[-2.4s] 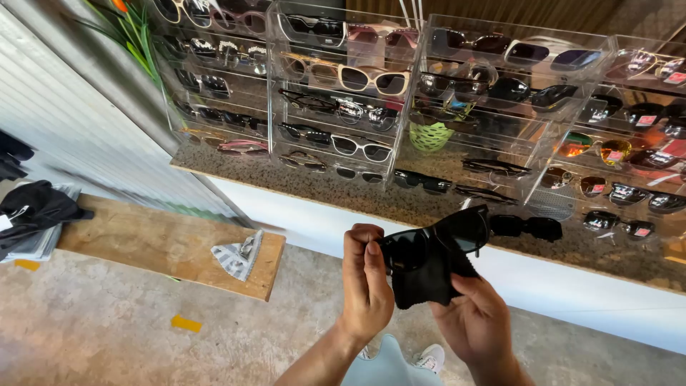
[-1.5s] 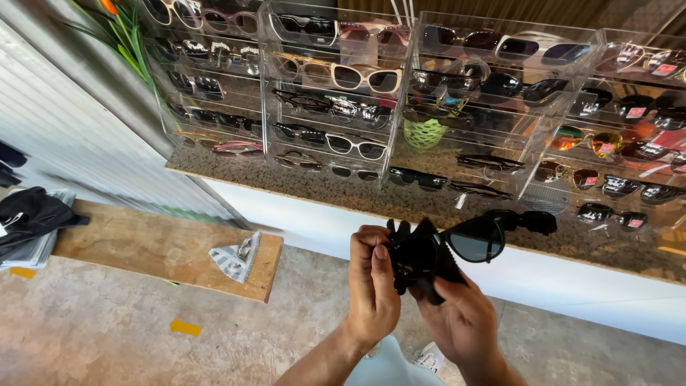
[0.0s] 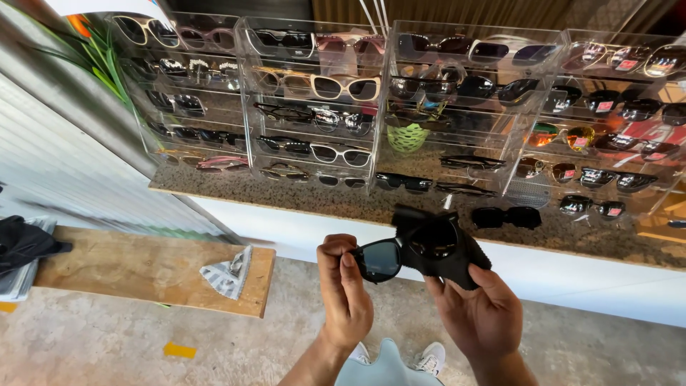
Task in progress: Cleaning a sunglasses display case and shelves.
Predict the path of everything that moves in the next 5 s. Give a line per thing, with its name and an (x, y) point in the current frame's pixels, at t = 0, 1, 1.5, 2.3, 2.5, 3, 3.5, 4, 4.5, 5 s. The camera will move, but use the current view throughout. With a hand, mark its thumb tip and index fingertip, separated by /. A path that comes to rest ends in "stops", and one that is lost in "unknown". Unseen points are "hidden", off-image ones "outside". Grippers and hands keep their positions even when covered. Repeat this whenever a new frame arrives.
black wayfarer sunglasses: (405, 249) (403, 255) (407, 254) (407, 248) (400, 250) (402, 246) (407, 241) (408, 240) (400, 239) (385, 235)
black cleaning cloth: (445, 252) (436, 271) (451, 266) (430, 260) (448, 267) (437, 275) (445, 233) (444, 224) (461, 211) (426, 265)
left hand: (345, 258)/(355, 253) (342, 263)/(350, 259) (346, 262)/(354, 258) (348, 257)/(356, 253) (340, 258)/(349, 255) (343, 255)/(350, 252) (357, 254)/(359, 251) (360, 253)/(361, 250) (336, 239)/(352, 239) (332, 222)/(347, 224)
right hand: (477, 266)/(447, 238) (467, 269)/(439, 253) (486, 267)/(465, 260) (459, 266)/(440, 267) (476, 269)/(453, 258) (476, 273)/(454, 263) (435, 263)/(432, 246) (444, 248)/(442, 226) (474, 243)/(472, 223) (451, 237)/(439, 219)

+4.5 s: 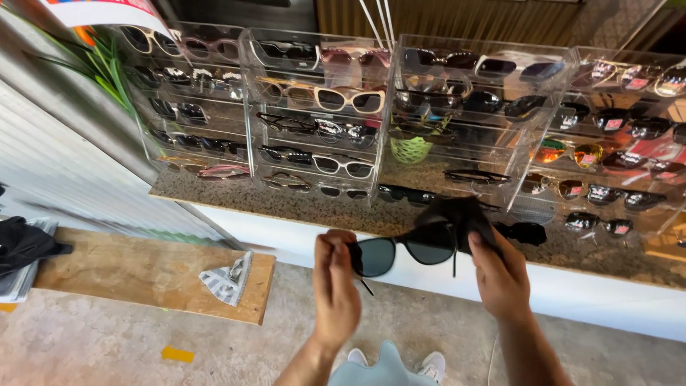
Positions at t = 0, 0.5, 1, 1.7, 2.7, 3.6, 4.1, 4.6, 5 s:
black wayfarer sunglasses: (402, 249) (386, 245) (392, 247) (402, 254) (418, 269) (404, 273) (392, 254) (399, 258) (392, 263)
black cleaning cloth: (463, 221) (427, 277) (436, 279) (415, 276) (461, 281) (449, 283) (437, 275) stops
left hand: (338, 249)/(353, 249) (333, 231)/(348, 233) (338, 235)/(352, 238) (344, 237)/(359, 238) (360, 243)/(371, 245) (352, 250)/(370, 237) (335, 226)/(350, 235) (336, 231)/(372, 205) (335, 233)/(360, 220)
right hand: (476, 254)/(474, 234) (453, 249)/(441, 230) (459, 252)/(448, 245) (426, 280)/(415, 278) (487, 275)/(473, 263) (461, 263)/(444, 256) (444, 279)/(443, 249) (430, 269)/(454, 242) (433, 273)/(448, 257)

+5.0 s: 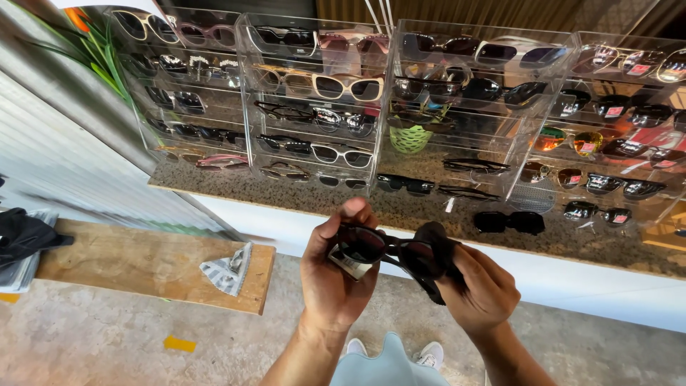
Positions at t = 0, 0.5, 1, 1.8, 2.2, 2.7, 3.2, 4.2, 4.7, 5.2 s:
black wayfarer sunglasses: (390, 250) (381, 249) (434, 247) (493, 259) (498, 254) (489, 239) (455, 225) (425, 234) (443, 257) (523, 289)
black cleaning cloth: (436, 257) (416, 278) (460, 278) (536, 262) (604, 242) (465, 250) (444, 242) (458, 210) (501, 267) (581, 310)
left hand: (332, 220)/(358, 207) (323, 229)/(347, 208) (386, 213)/(412, 190) (452, 243)/(485, 247) (455, 247)/(480, 240) (436, 252)/(461, 243) (404, 248)/(427, 231) (379, 250)/(406, 224) (391, 242)/(427, 238) (482, 270)/(489, 263)
right hand: (431, 259)/(447, 244) (447, 267)/(432, 239) (490, 257)/(472, 244) (568, 260)/(548, 244) (591, 272)/(595, 247) (461, 285)/(467, 255) (441, 277)/(447, 251) (446, 247)/(451, 216) (525, 257)/(514, 255) (597, 314)/(593, 295)

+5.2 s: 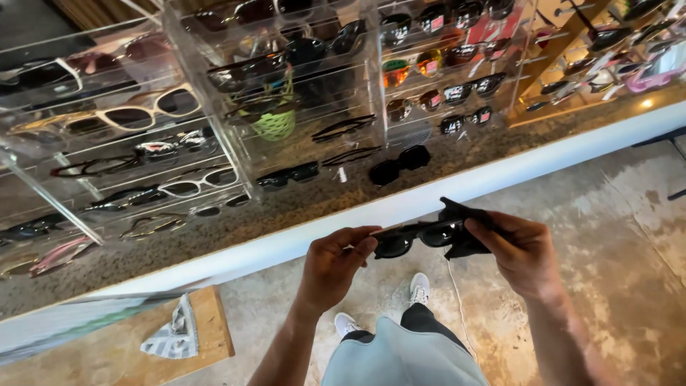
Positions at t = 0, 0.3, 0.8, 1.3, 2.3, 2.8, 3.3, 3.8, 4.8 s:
black wayfarer sunglasses: (416, 238) (455, 188) (424, 126) (421, 133) (409, 140) (418, 139) (417, 139) (418, 140) (421, 150)
black cleaning cloth: (468, 229) (522, 196) (542, 206) (538, 198) (543, 196) (548, 196) (551, 198) (544, 199) (429, 236)
left hand: (372, 241)/(378, 229) (412, 194)/(415, 183) (396, 124)/(391, 122) (396, 128)/(390, 132) (381, 138)/(378, 145) (408, 143)/(404, 144) (405, 136)/(400, 142) (409, 144)/(406, 145) (429, 240)/(421, 236)
right hand: (480, 227)/(472, 211) (542, 192)/(535, 181) (563, 201)/(556, 193) (559, 194)/(551, 186) (564, 191)/(556, 183) (571, 191)/(562, 183) (575, 192)/(565, 186) (566, 193)/(556, 186) (439, 230)/(428, 222)

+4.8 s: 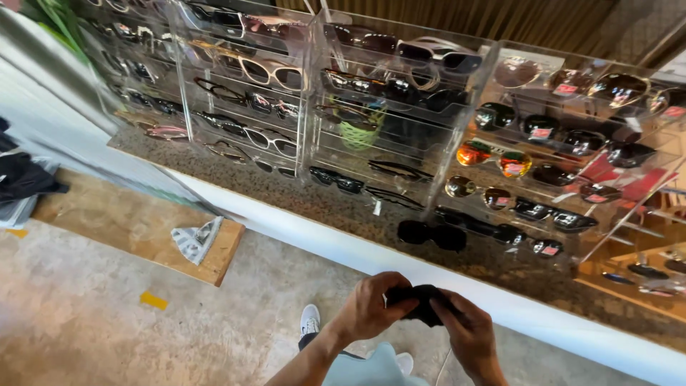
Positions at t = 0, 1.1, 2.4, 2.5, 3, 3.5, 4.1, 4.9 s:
black cleaning cloth: (420, 302) (335, 276) (283, 247) (275, 242) (286, 250) (311, 256) (313, 248) (285, 247)
thick black rectangular sunglasses: (431, 235) (431, 235) (431, 235) (431, 235) (438, 242) (440, 245) (439, 255) (358, 153)
left hand: (412, 303)/(409, 295) (324, 267)/(331, 262) (280, 243)/(287, 243) (272, 240)/(279, 239) (283, 247)/(290, 248) (310, 254)/(315, 255) (312, 247)/(317, 248) (285, 243)/(291, 245)
right hand: (438, 305)/(434, 292) (358, 286)/(356, 273) (386, 58)/(386, 52) (372, 93)/(372, 91) (460, 251)/(464, 238) (446, 250)/(444, 230) (437, 256)/(444, 251) (361, 156)/(367, 155)

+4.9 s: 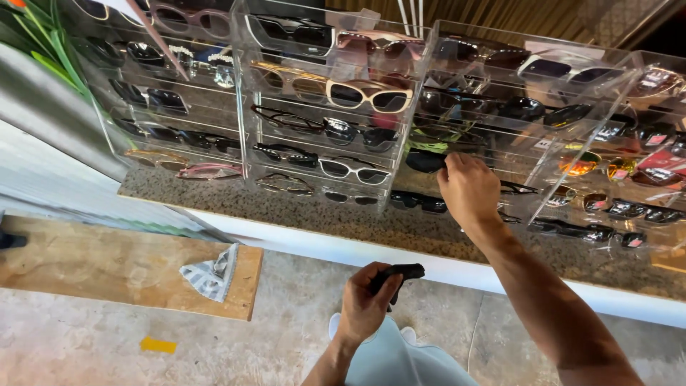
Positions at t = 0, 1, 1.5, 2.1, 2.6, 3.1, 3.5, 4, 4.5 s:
black cleaning cloth: (396, 279) (388, 276) (392, 276) (394, 276) (404, 279) (434, 287) (467, 296) (471, 293) (470, 288)
brown-tinted sunglasses: (480, 54) (480, 54) (473, 42) (473, 39) outside (576, 221) (545, 253) (545, 250) (554, 241)
left hand: (397, 275)/(400, 275) (385, 272)/(390, 274) (389, 271)/(392, 272) (393, 271)/(396, 272) (401, 274)/(404, 277) (431, 282)/(435, 284) (468, 292)/(469, 293) (472, 290)/(473, 291) (468, 285)/(470, 285)
right hand: (444, 167)/(451, 164) (433, 173)/(443, 163) (487, 49)/(494, 33) (481, 50)/(485, 41) (525, 5)/(531, 8) (578, 234)/(583, 223) (547, 258)/(547, 249) (547, 252)/(553, 248) (597, 174)/(607, 162)

